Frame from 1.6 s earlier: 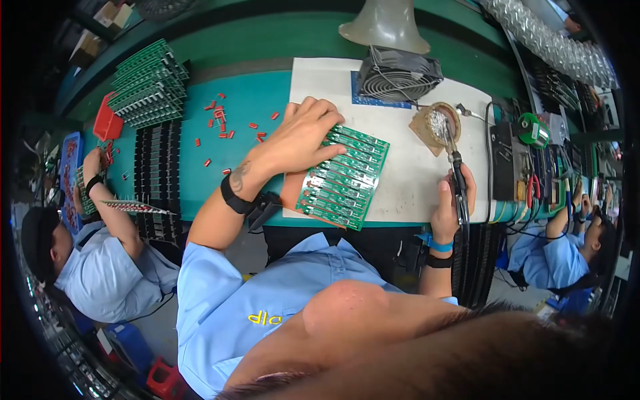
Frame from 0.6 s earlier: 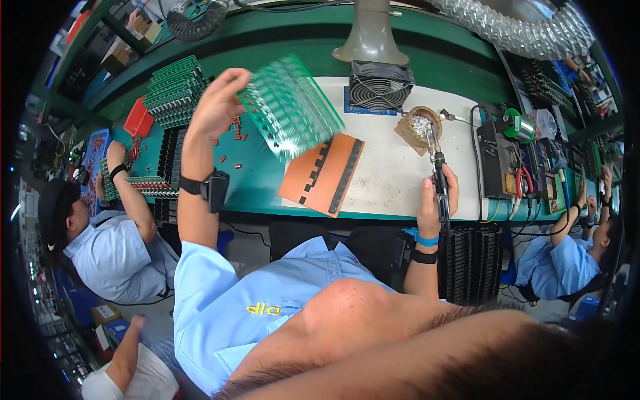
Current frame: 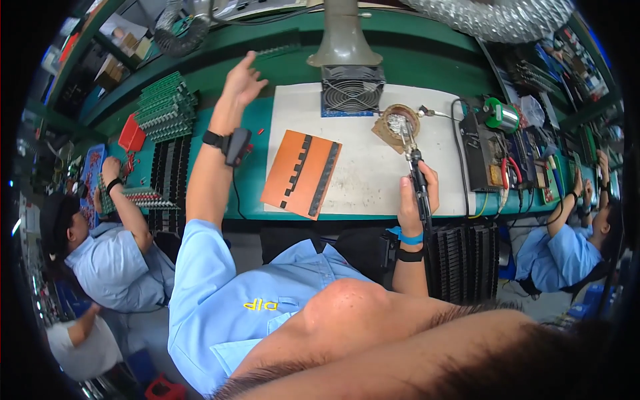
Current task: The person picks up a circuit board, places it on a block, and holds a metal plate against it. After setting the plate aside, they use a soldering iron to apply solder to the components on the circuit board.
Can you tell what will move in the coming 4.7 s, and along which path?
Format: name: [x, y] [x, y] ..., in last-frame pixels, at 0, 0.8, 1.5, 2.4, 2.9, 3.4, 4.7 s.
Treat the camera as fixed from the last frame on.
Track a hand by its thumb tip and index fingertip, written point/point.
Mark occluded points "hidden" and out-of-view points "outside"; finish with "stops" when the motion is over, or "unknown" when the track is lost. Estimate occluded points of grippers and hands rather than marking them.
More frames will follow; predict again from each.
green circuit board panel: [274, 44] [233, 67] stops
green circuit board panel: [146, 198] [146, 198] [144, 189] [261, 153] [269, 152] [292, 172] [311, 173]
metal plate with orange padded side: [301, 174] [301, 174] [300, 167] [346, 179] [385, 154] [331, 169] [330, 160]
black soldering iron: [418, 178] [407, 136] [369, 140] stops
left hand: [254, 56]/[252, 61] [134, 180]/[134, 169] [130, 179]/[131, 172] [231, 164]/[235, 153] [245, 165]/[246, 154] [275, 179]/[275, 165] [293, 182]/[292, 162]
right hand: [402, 178]/[416, 161] [444, 151]/[428, 134] [298, 199]/[296, 183] [349, 210]/[343, 182] [394, 193]/[398, 165] [339, 172]/[359, 138] [344, 172]/[366, 135]

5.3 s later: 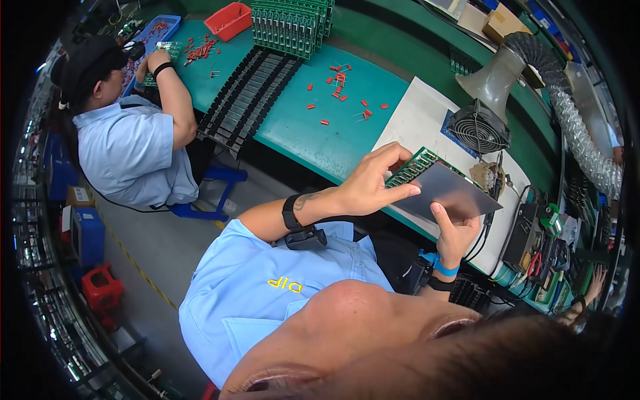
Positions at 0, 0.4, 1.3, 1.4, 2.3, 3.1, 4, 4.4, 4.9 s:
green circuit board panel: [413, 170] [448, 190] [404, 196] [404, 195] [410, 173] [413, 169] [414, 172] [411, 169] [410, 169]
metal plate with orange padded side: [449, 194] [448, 201] [393, 227] [391, 225] [395, 197] [404, 202] stops
black soldering iron: [498, 182] [498, 182] [498, 182] [498, 182] [498, 182] [515, 225] [501, 233] [495, 216] [491, 195]
left hand: [417, 194]/[410, 166] [421, 172]/[427, 166] [411, 192]/[423, 164] [411, 193]/[424, 163] [402, 178]/[438, 148] [395, 172]/[432, 145] [423, 181]/[443, 158] [424, 185]/[443, 161] [426, 189]/[441, 165]
right hand: [431, 206]/[448, 191] [452, 209]/[467, 207] [390, 242]/[403, 226] [389, 239]/[402, 223] [441, 204]/[453, 192] [494, 234]/[504, 225] [453, 229]/[466, 220] [450, 230]/[463, 220] [449, 208]/[465, 198]

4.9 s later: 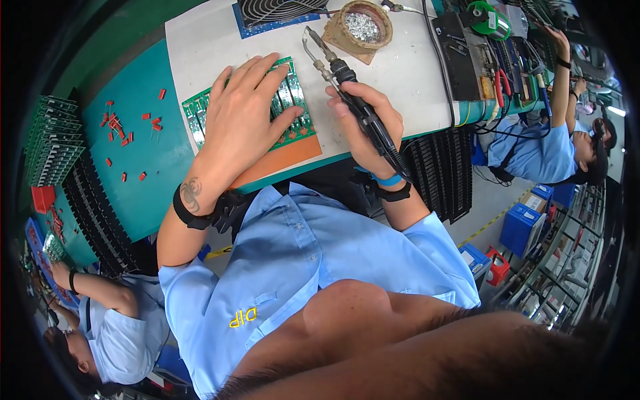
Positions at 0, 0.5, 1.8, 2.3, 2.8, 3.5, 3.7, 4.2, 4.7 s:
black soldering iron: [355, 98] [370, 104] [384, 123] [380, 116] [377, 117] [391, 112] [366, 136] [362, 133] [358, 131]
right hand: [334, 109]/[343, 82] [349, 108]/[358, 84] [370, 139]/[372, 112] [368, 134]/[365, 112] [367, 135]/[364, 111] [371, 133]/[387, 101] [352, 150]/[355, 122] unknown

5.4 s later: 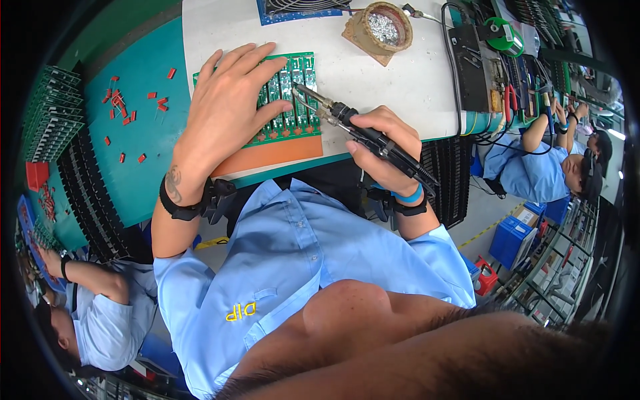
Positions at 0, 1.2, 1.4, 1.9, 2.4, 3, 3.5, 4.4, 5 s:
black soldering iron: [364, 132] [358, 132] [354, 131] [352, 129] [358, 131] [344, 129] [342, 129] [336, 130] [332, 130]
right hand: [349, 145]/[352, 119] [344, 146]/[348, 120] [340, 143]/[343, 117] [338, 141]/[340, 115] [343, 144]/[346, 117] [331, 141]/[331, 114] [328, 142]/[329, 115] unknown

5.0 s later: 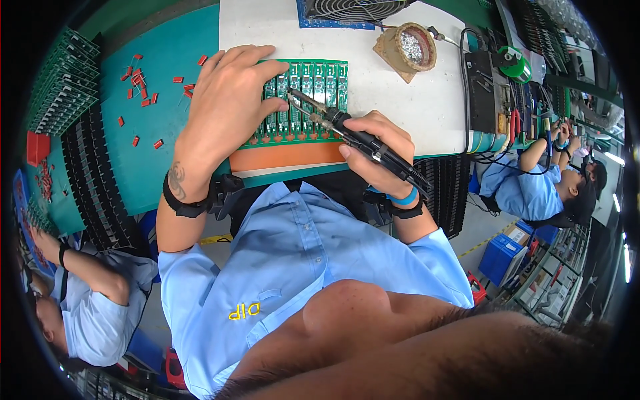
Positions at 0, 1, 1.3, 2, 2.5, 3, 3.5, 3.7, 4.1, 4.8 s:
black soldering iron: [357, 138] [364, 127] [365, 126] [352, 137] [350, 134] [362, 141] [453, 119] [450, 117] [450, 111] [450, 100]
right hand: [343, 148]/[346, 123] [332, 162]/[367, 121] [332, 159]/[360, 122] [338, 149]/[343, 123] [337, 146]/[339, 118] [349, 153]/[356, 127] [435, 121]/[457, 110] [432, 119]/[454, 108] unknown

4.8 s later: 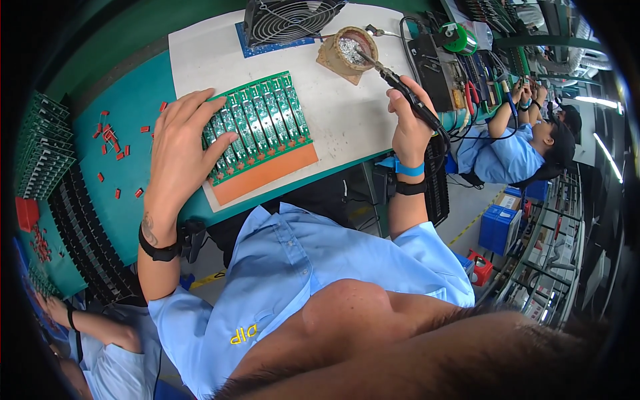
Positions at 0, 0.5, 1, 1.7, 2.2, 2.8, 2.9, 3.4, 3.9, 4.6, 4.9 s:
black soldering iron: [402, 90] [390, 98] [320, 155] [310, 149] [310, 148] [313, 149] [312, 148] [313, 148] [386, 92] [307, 152] [301, 150]
right hand: [391, 93]/[401, 78] [379, 100]/[396, 81] [307, 169]/[307, 144] [298, 163]/[296, 139] [297, 163]/[296, 138] [301, 164]/[299, 138] [300, 163]/[297, 136] [300, 163]/[298, 136] [363, 108]/[383, 87] [296, 167]/[294, 141] [291, 164]/[289, 138]

